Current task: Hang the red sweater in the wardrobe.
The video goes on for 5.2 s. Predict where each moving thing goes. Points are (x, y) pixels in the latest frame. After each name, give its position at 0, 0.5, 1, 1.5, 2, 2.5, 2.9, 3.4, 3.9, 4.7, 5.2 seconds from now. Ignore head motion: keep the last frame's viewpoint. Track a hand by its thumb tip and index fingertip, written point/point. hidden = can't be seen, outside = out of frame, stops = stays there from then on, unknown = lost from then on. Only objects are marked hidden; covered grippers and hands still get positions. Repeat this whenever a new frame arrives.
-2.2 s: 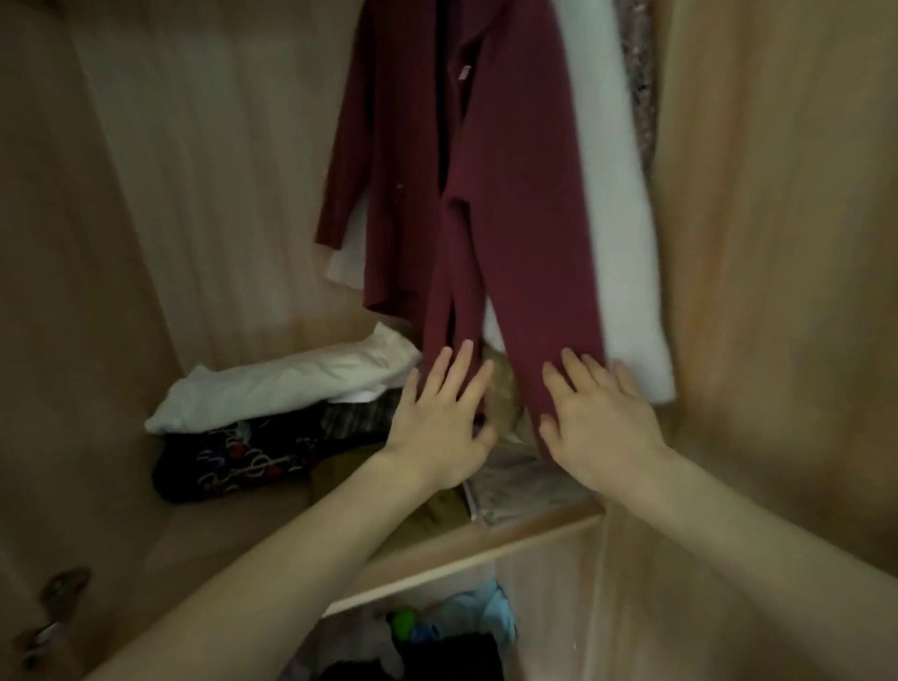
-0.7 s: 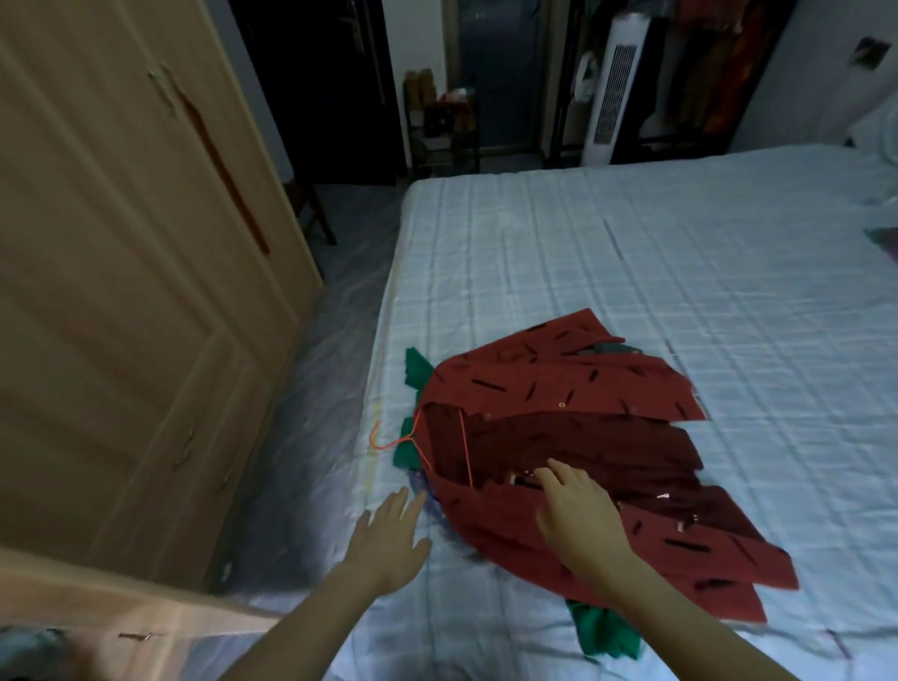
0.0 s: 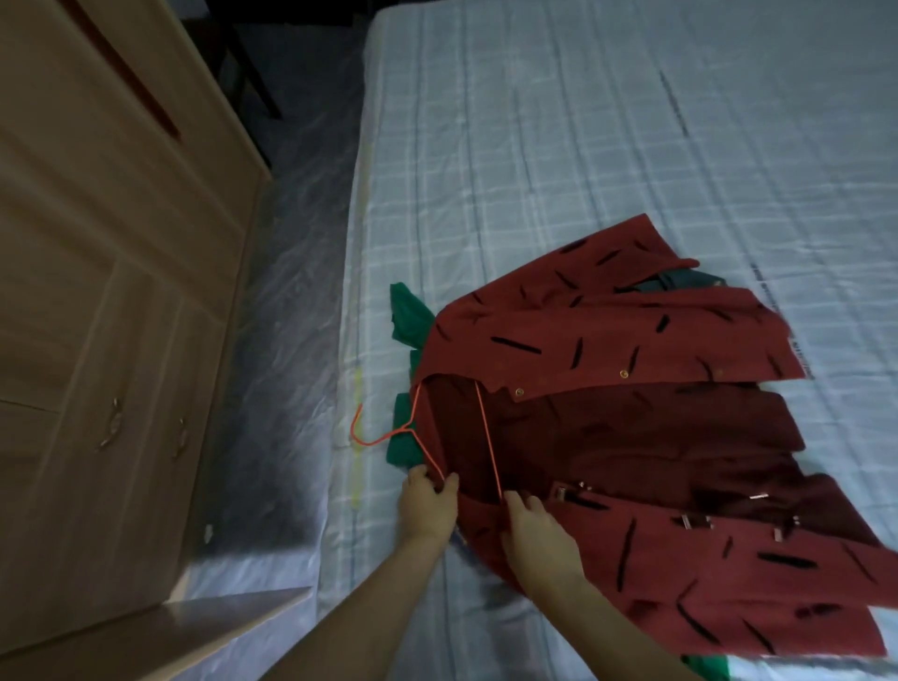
red black-dashed sweater on orange hanger: (624, 449) (628, 430) (733, 420) outside hidden hidden hidden hidden hidden hidden hidden
left hand: (458, 479)/(442, 487) (468, 477)/(456, 459) (573, 441)/(585, 429) (891, 153)/(799, 199) unknown
right hand: (507, 521)/(505, 494) (538, 477)/(535, 465) (620, 511)/(610, 457) outside unknown

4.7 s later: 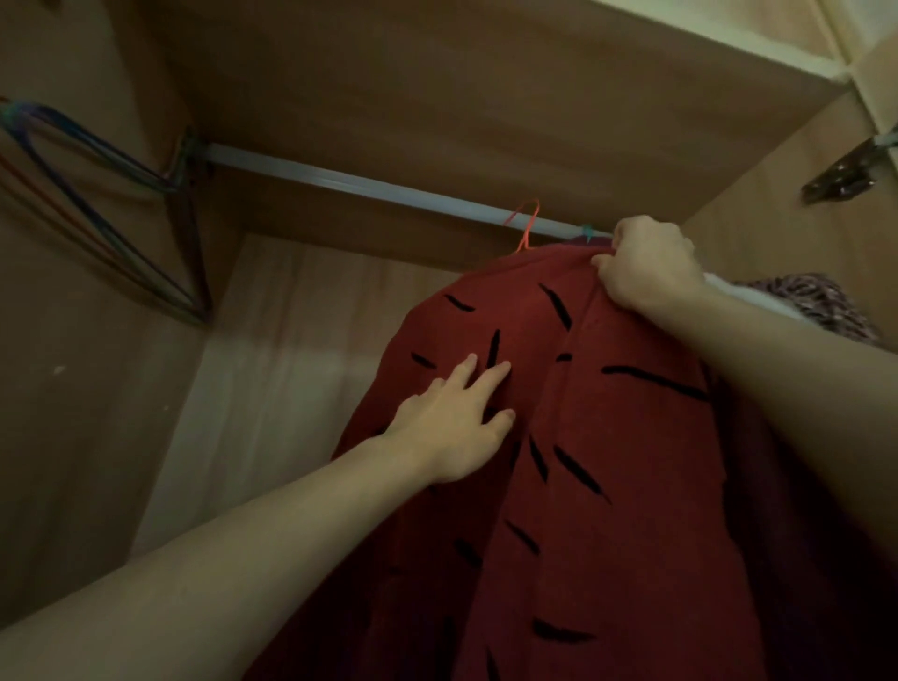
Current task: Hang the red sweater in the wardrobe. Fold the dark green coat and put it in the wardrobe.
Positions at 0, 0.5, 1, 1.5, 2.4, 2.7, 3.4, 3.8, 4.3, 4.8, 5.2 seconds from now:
red black-dashed sweater on orange hanger: (547, 484) (557, 464) (536, 539) (574, 563) hidden hidden hidden hidden hidden hidden hidden
left hand: (515, 409)/(511, 357) (498, 446)/(491, 406) (596, 571)/(573, 539) outside unknown
right hand: (597, 257)/(616, 253) (581, 274)/(587, 262) (578, 419)/(583, 373) outside unknown

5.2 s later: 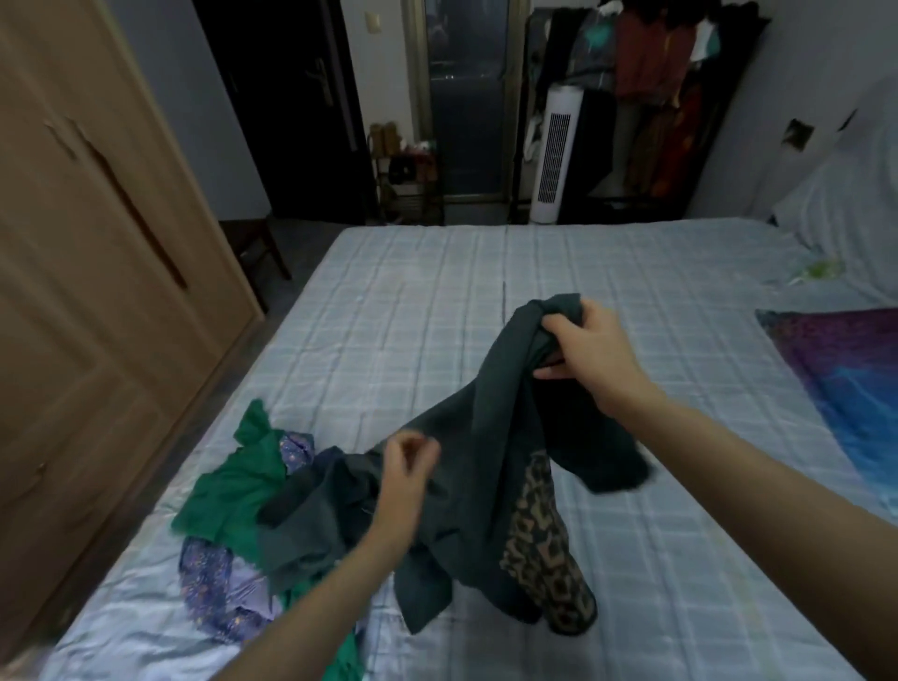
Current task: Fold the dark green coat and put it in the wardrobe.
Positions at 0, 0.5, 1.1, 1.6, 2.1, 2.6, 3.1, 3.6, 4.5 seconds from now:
dark green jacket with patterned front: (470, 484) (484, 436) (460, 473) (553, 454) (540, 434) (543, 494) (505, 420) (497, 357) (502, 397)
left hand: (443, 443)/(428, 444) (504, 428)/(516, 437) (553, 484)/(505, 452) (505, 420)/(492, 395) (372, 285)/(392, 283) (397, 457)/(394, 469) (416, 340)/(409, 349) (461, 328)/(454, 316) (426, 458)/(408, 453)
right hand: (544, 318)/(539, 317) (583, 278)/(597, 269) (596, 349)/(585, 366) (686, 270)/(687, 292) (707, 315)/(707, 298) (674, 414)/(675, 434) (599, 320)/(610, 333) (534, 323)/(535, 300) (578, 464)/(569, 451)

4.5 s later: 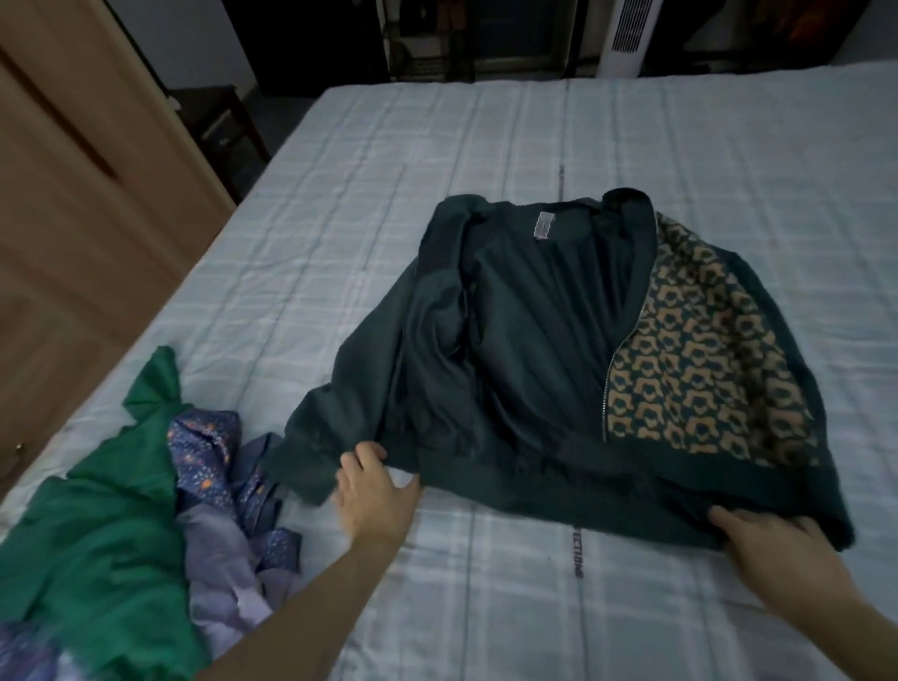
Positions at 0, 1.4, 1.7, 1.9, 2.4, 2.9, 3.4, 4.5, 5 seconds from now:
dark green jacket with patterned front: (561, 372) (552, 433) (573, 424) (599, 436) (610, 437) (585, 377) (575, 374) (593, 368) (610, 411)
left hand: (417, 474)/(386, 464) (433, 500)/(453, 444) (476, 568)/(509, 500) (579, 638)/(608, 573) (472, 485)/(474, 449) (451, 306)/(451, 281) (455, 271)/(452, 280) (516, 199)/(515, 183) (620, 332)/(599, 331)

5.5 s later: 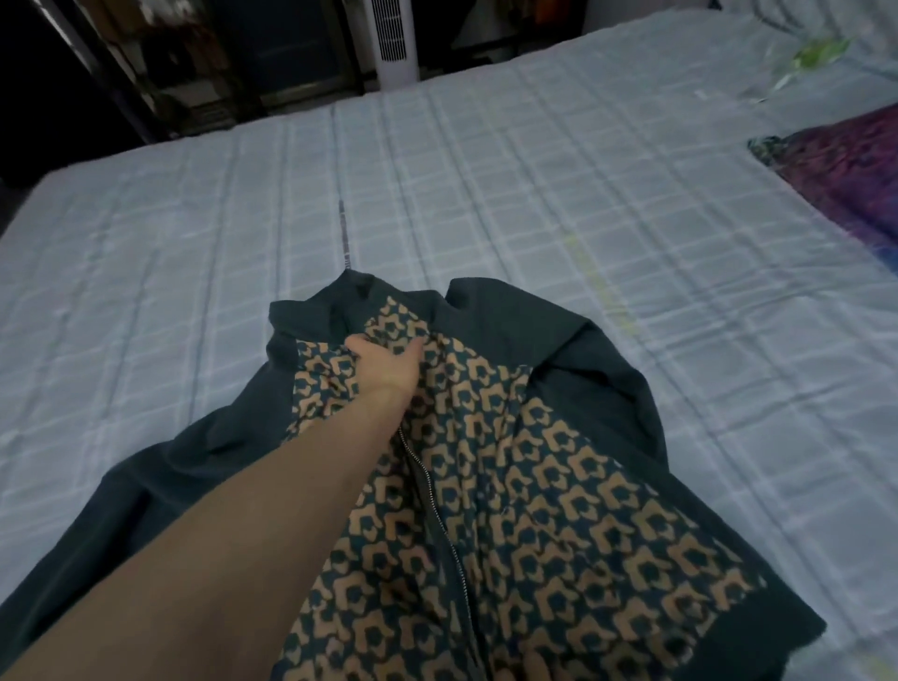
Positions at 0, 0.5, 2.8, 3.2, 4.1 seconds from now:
dark green jacket with patterned front: (449, 520) (423, 492) (355, 503) (336, 494) (252, 534)
left hand: (418, 332)/(367, 338) (368, 329)/(338, 275) (197, 524)/(216, 497) outside outside
right hand: (372, 623)/(371, 643) (536, 460)/(525, 433) (296, 320)/(303, 303) (241, 502)/(225, 447) (144, 592)/(164, 527)

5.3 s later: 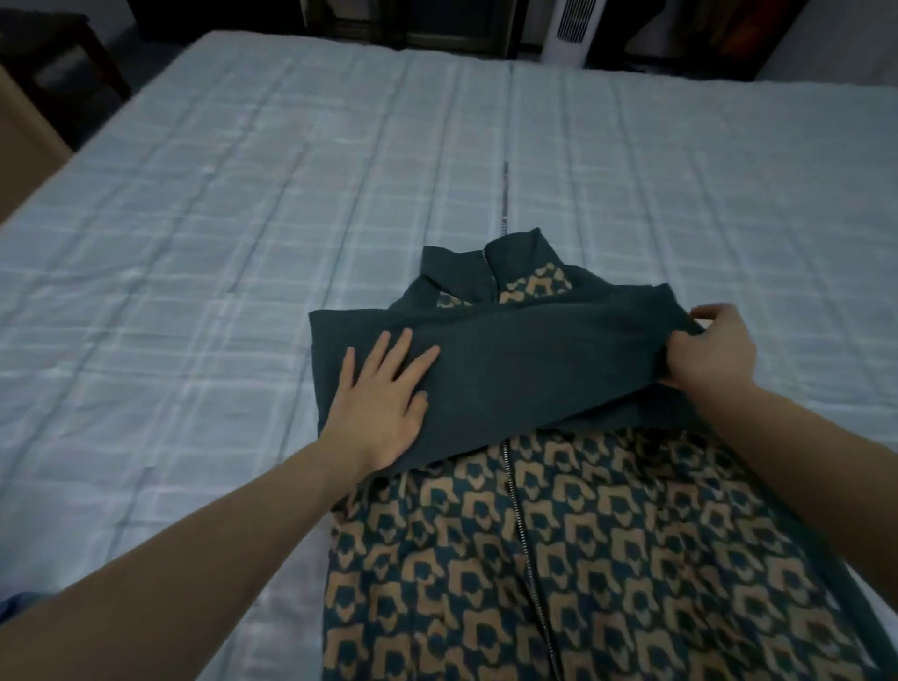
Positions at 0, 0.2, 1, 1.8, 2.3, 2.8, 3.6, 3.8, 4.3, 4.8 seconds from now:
dark green jacket with patterned front: (533, 470) (529, 456) (510, 445) (526, 472) (583, 518) outside (632, 656) (645, 662) (623, 651) (665, 631)
left hand: (423, 383)/(435, 339) (470, 391)/(474, 351) (445, 305)/(417, 272) (421, 349)/(436, 314) (436, 312)/(439, 291) outside/(485, 675) (405, 511)/(402, 507) (434, 486)/(430, 453) (438, 549)/(443, 472) (463, 485)/(495, 455)
right hand: (681, 341)/(698, 314) (664, 370)/(648, 322) (542, 289)/(553, 284) (591, 348)/(563, 300) (691, 322)/(689, 304) (786, 656)/(746, 591) (753, 452)/(762, 469) (782, 435)/(785, 402) (690, 488)/(701, 431) (818, 510)/(806, 457)

